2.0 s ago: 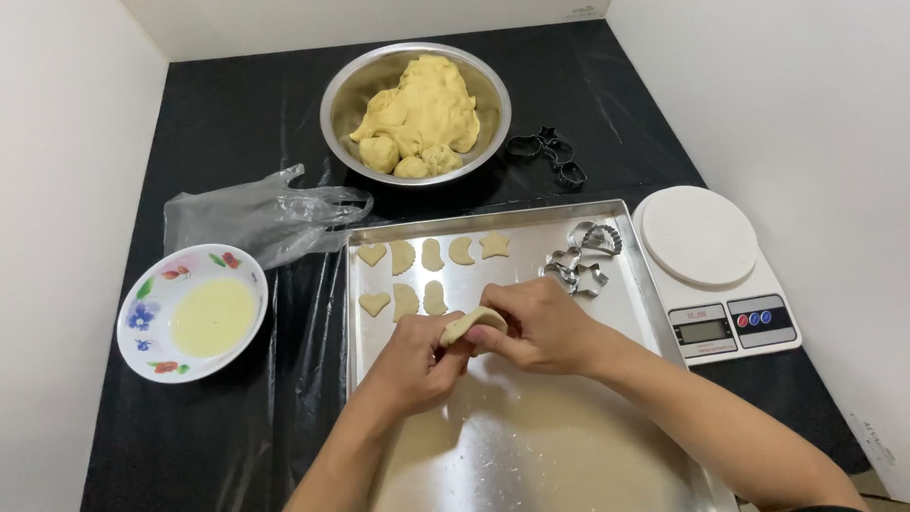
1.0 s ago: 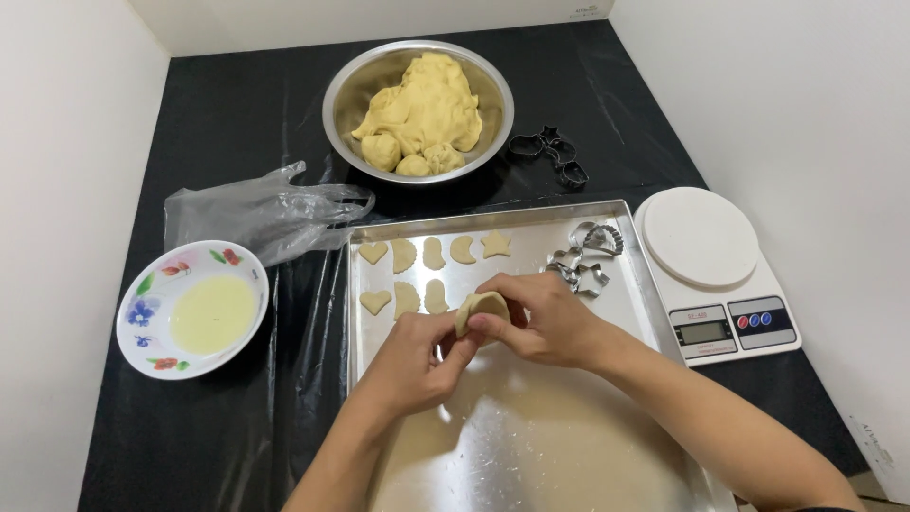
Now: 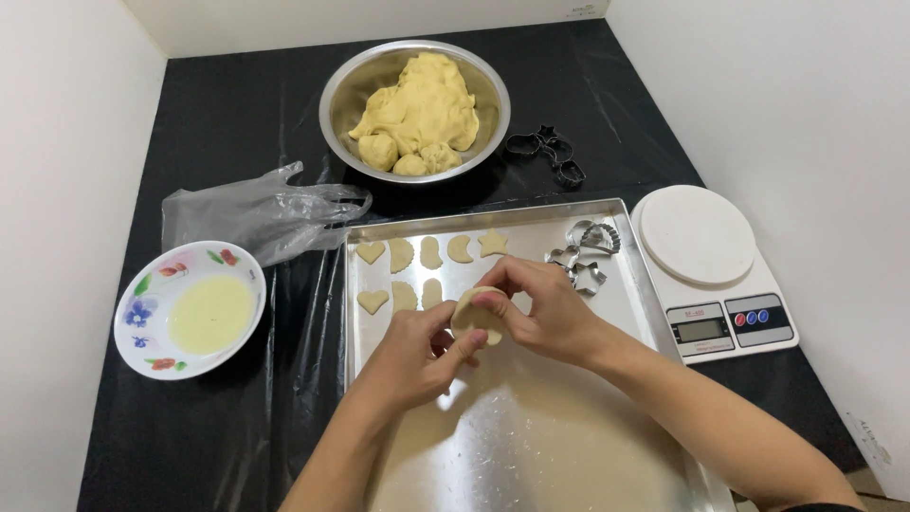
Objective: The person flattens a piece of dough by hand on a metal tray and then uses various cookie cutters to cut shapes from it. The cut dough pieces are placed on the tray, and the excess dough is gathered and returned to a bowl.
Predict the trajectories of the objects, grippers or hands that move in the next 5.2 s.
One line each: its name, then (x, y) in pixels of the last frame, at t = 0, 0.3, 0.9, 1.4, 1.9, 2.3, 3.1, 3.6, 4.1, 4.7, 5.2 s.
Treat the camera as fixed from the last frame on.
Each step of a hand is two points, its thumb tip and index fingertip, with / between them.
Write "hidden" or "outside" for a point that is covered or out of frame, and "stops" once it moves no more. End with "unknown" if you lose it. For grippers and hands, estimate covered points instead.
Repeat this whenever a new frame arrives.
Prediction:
flattened round piece of dough: (479, 314) (468, 315) (460, 309) (462, 310) (461, 304) (474, 311) (471, 316) (468, 316) (464, 313) (466, 326) (461, 305)
left hand: (490, 335)/(475, 343) (468, 312)/(470, 308) (453, 300)/(462, 298) (473, 313)/(459, 281) (458, 309)/(458, 320) (463, 300)/(447, 339) (460, 306)/(440, 343) (451, 305)/(457, 305) (457, 302)/(461, 299) (459, 312)/(464, 322) (464, 313)/(457, 309)
right hand: (475, 299)/(475, 292) (466, 321)/(484, 317) (469, 303)/(469, 314) (476, 306)/(476, 308) (475, 289)/(468, 285) (479, 286)/(484, 289) (474, 295)/(475, 297) (473, 293)/(476, 298) (471, 303)/(461, 287) (468, 302)/(455, 296) (473, 290)/(461, 284)

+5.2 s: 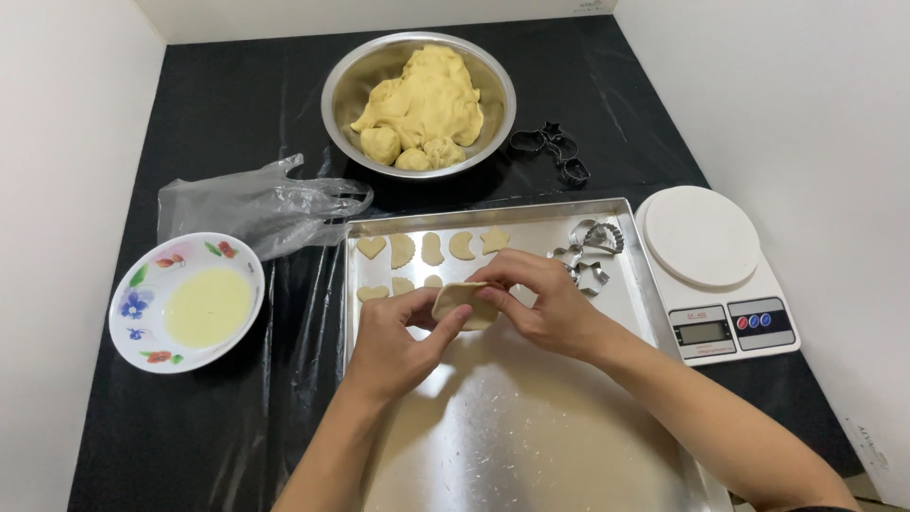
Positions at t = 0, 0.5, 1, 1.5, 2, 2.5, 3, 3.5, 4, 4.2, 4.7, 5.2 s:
flattened round piece of dough: (465, 303) (460, 308) (464, 301) (463, 311) (465, 300) (466, 303) (472, 300) (465, 321) (471, 321) (468, 325) (467, 326) (461, 313)
left hand: (468, 311)/(460, 307) (458, 295)/(460, 331) (475, 309)/(453, 348) (457, 314)/(469, 312) (468, 306)/(478, 298) (480, 313)/(472, 302) (454, 298)/(460, 318) (460, 303)/(468, 303) (473, 306)/(480, 297) (463, 306)/(474, 308) (467, 304)/(475, 318) (452, 293)/(463, 315)
right hand: (477, 288)/(466, 282) (468, 312)/(460, 298) (478, 290)/(478, 284) (475, 298)/(464, 284) (473, 298)/(458, 294) (476, 291)/(470, 284) (482, 282)/(475, 272) (466, 303)/(457, 294) (469, 304)/(458, 299) (468, 306)/(454, 298) (467, 311)/(452, 300) (470, 300)/(459, 291)

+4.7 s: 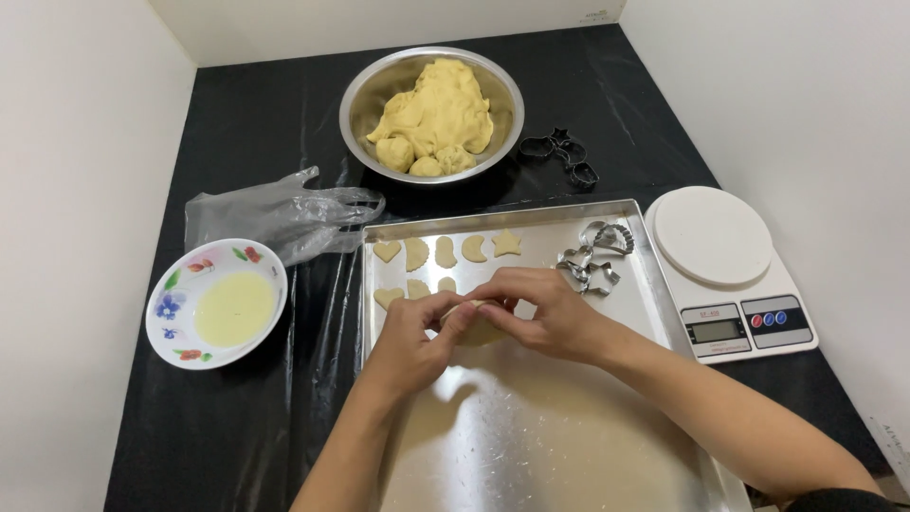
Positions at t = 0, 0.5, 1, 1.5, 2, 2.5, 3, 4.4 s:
flattened round piece of dough: (478, 323) (473, 311) (480, 324) (487, 297) (486, 301) (480, 305) (488, 294) (487, 321)
left hand: (478, 301)/(485, 316) (463, 291)/(474, 312) (485, 313)/(458, 355) (479, 312)/(465, 351) (499, 328)/(486, 326) (473, 309)/(469, 336) (472, 311)/(480, 326) (471, 308)/(478, 312)
right hand: (478, 308)/(463, 298) (481, 298)/(470, 290) (482, 299)/(470, 290) (491, 284)/(484, 286) (496, 284)/(484, 282) (480, 302)/(473, 282) (494, 273)/(489, 269) (482, 300)/(476, 304)

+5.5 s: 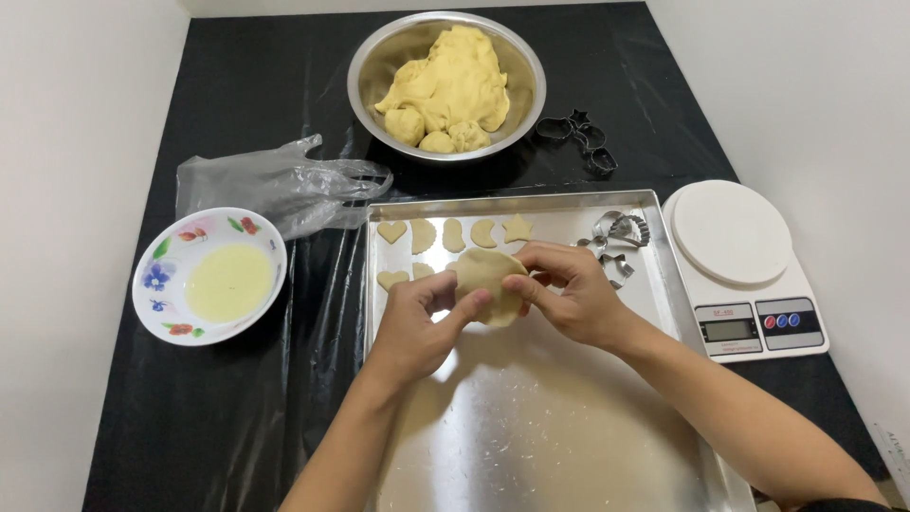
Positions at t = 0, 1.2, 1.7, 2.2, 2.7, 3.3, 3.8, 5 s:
flattened round piece of dough: (489, 286) (495, 306) (491, 303) (489, 294) (483, 291) (492, 296) (499, 295) (488, 306)
left hand: (487, 295)/(475, 306) (482, 292)/(489, 284) (495, 304)/(485, 276) (489, 292)/(488, 279) (475, 281)/(477, 270) (481, 286)/(481, 274) (487, 292)/(484, 283) (482, 284)/(484, 283)
right hand: (505, 278)/(494, 276) (500, 275)/(494, 273) (500, 289)/(493, 289) (492, 299)/(481, 274) (495, 291)/(489, 261) (498, 285)/(489, 266) (498, 277)/(488, 275) (492, 293)/(481, 274)

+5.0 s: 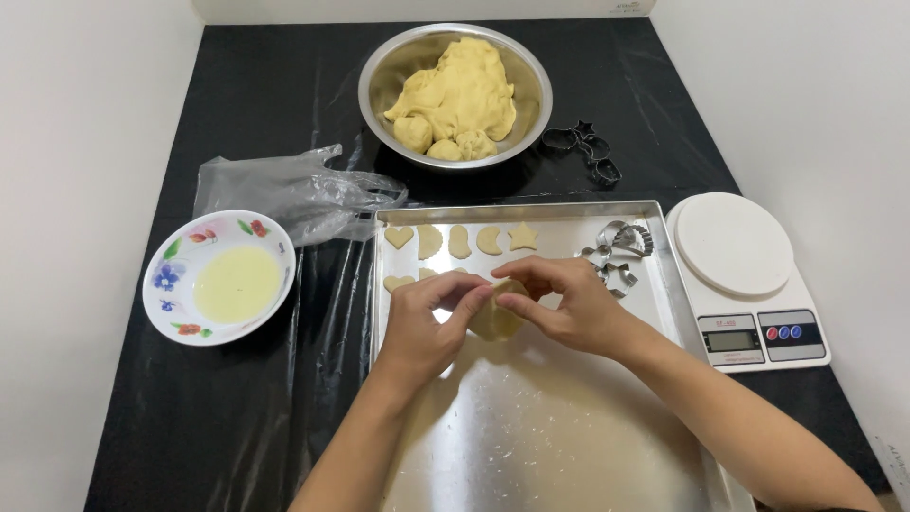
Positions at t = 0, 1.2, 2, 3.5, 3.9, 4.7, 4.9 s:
flattened round piece of dough: (496, 310) (495, 301) (495, 299) (492, 308) (492, 305) (493, 296) (498, 290)
left hand: (491, 288)/(492, 288) (497, 303)/(483, 277) (504, 303)/(493, 288) (492, 304)/(489, 290) (494, 303)/(489, 294) (492, 318)/(484, 287) (503, 303)/(491, 283)
right hand: (501, 297)/(490, 279) (501, 292)/(496, 281) (519, 272)/(505, 284) (506, 287)/(497, 286) (503, 293)/(496, 274) (515, 272)/(507, 269) (506, 288)/(496, 266)

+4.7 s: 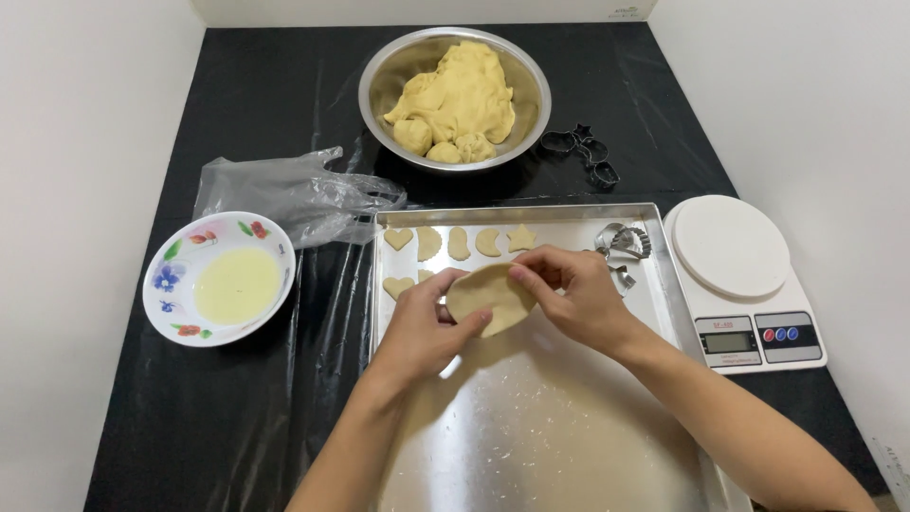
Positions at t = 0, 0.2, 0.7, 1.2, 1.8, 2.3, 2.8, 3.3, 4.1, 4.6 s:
flattened round piece of dough: (491, 297) (496, 292) (501, 301) (499, 333) (499, 370) stops
silver crescent cookie cutter: (609, 236) (609, 236) (609, 236) (609, 236) (609, 236) (609, 236) (647, 235) (623, 222) (626, 213) (507, 382)
left hand: (490, 319)/(482, 289) (500, 304)/(489, 285) (494, 300)/(489, 288) (480, 306)/(484, 316) (477, 300)/(469, 308) (438, 265)/(408, 241) (407, 252)/(445, 308) (413, 257)/(426, 253) (411, 260)/(435, 264) (448, 272)/(440, 297)
right hand: (513, 273)/(505, 271) (504, 290)/(494, 268) (499, 304)/(492, 273) (503, 314)/(504, 324) (548, 246)/(547, 260) (623, 266)/(616, 261) (654, 238)/(649, 228) (621, 224)/(625, 223) (629, 202)/(629, 196) (506, 357)/(507, 356)

